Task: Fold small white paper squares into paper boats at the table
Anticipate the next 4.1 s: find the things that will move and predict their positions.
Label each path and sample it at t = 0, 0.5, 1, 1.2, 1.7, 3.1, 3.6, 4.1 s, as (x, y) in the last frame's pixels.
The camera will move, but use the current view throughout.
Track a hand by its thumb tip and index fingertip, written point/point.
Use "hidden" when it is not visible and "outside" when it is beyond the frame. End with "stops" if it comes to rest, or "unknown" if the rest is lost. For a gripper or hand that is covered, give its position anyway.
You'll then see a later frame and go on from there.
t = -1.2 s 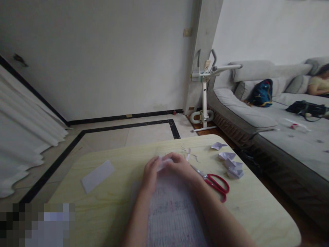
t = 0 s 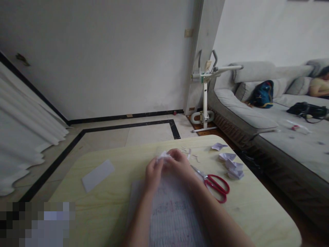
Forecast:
left hand: (164, 159)/(165, 159) (164, 159)/(165, 158) (162, 158)/(163, 161) (162, 159)/(163, 163) (161, 159)/(163, 163) (157, 158)/(162, 161) (163, 159)/(163, 161) (162, 160)/(161, 161)
right hand: (167, 158)/(168, 155) (168, 158)/(167, 159) (166, 160)/(164, 161) (167, 161)/(165, 162) (167, 160)/(166, 163) (167, 157)/(167, 166) stops

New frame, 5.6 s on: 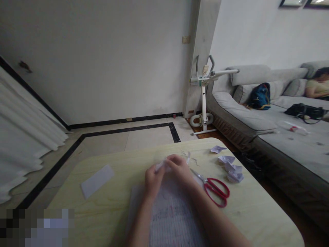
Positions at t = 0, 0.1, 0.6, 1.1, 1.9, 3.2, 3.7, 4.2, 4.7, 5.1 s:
left hand: (165, 165)/(166, 168) (166, 166)/(166, 168) (166, 165)/(166, 166) (160, 162)/(161, 166) (157, 161)/(154, 157) (160, 162)/(160, 159) (160, 161)/(156, 157) (160, 161)/(161, 160) (161, 161)/(164, 163) (161, 162)/(163, 164)
right hand: (167, 161)/(167, 163) (167, 162)/(167, 163) (169, 160)/(168, 163) (168, 161)/(169, 164) (165, 165)/(162, 161) (169, 166)/(165, 165) (165, 164)/(163, 164) (164, 164)/(164, 168) (162, 169)/(163, 172) (162, 170)/(165, 174)

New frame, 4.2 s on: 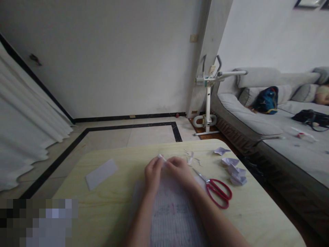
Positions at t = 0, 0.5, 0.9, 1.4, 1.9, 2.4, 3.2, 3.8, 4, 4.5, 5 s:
small folded white paper: (162, 159) (163, 162) (164, 162) (164, 163) (163, 163) (164, 160) (162, 161) (159, 161) (160, 161) (160, 165) (170, 161)
left hand: (163, 159)/(164, 159) (163, 160)/(166, 162) (164, 160)/(166, 163) (164, 160)/(165, 163) (162, 160)/(164, 165) (165, 161)/(165, 163) (162, 159)/(163, 160) (160, 158)/(161, 160) (160, 158)/(161, 161) (162, 159)/(162, 167) (169, 164)/(168, 157)
right hand: (166, 163)/(166, 167) (164, 167)/(164, 171) (163, 168)/(166, 172) (163, 170)/(165, 174) (163, 170)/(167, 173) (164, 165)/(165, 169) (164, 165)/(164, 167) (164, 165)/(165, 170) (165, 165)/(168, 171) (170, 159)/(171, 163) (175, 156)/(177, 162)

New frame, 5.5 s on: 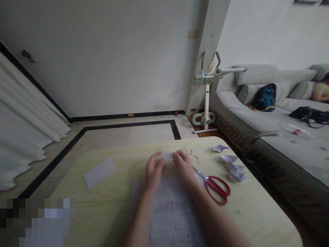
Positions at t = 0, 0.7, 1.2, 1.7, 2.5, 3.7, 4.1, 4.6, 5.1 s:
left hand: (166, 159)/(161, 153) (165, 159)/(165, 157) (163, 159)/(165, 159) (162, 157)/(159, 153) (166, 158)/(164, 154) (161, 162)/(162, 154) (162, 161)/(163, 158) (163, 160)/(164, 158) (160, 160)/(162, 155)
right hand: (175, 155)/(175, 161) (171, 159)/(171, 160) (168, 160)/(168, 161) (166, 161)/(166, 159) (167, 158)/(165, 157) (167, 163)/(165, 159) (170, 163)/(164, 159) (169, 162)/(165, 160) (168, 160)/(168, 153)

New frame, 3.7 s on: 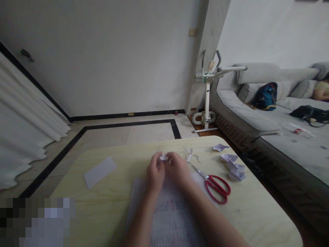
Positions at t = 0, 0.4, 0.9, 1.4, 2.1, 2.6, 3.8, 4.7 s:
left hand: (161, 161)/(162, 153) (162, 160)/(163, 157) (163, 159)/(164, 157) (161, 159)/(162, 154) (163, 157)/(164, 155) (163, 157)/(161, 155) (163, 160)/(163, 160) (164, 159)/(165, 158)
right hand: (167, 162)/(165, 158) (170, 162)/(165, 158) (170, 161)/(165, 159) (168, 159)/(168, 152) (169, 158)/(168, 156) (169, 158)/(168, 156) (169, 161)/(169, 160) (170, 159)/(169, 157)

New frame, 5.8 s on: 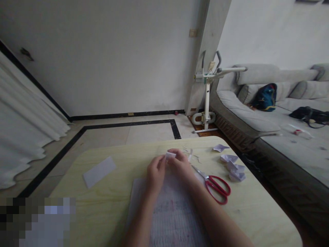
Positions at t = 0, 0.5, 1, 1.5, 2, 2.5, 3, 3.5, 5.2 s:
left hand: (165, 159)/(166, 157) (166, 159)/(167, 159) (162, 158)/(163, 157) (165, 159)/(163, 155) (165, 158)/(165, 160) (165, 159)/(166, 162) (166, 160)/(167, 167) (161, 158)/(161, 154) (163, 159)/(162, 165)
right hand: (170, 158)/(170, 154) (170, 155)/(171, 160) (174, 151)/(172, 150) (171, 158)/(171, 151) (170, 155)/(169, 158) (169, 155)/(169, 162) (170, 154)/(169, 158) (171, 157)/(170, 160) (169, 155)/(166, 160)

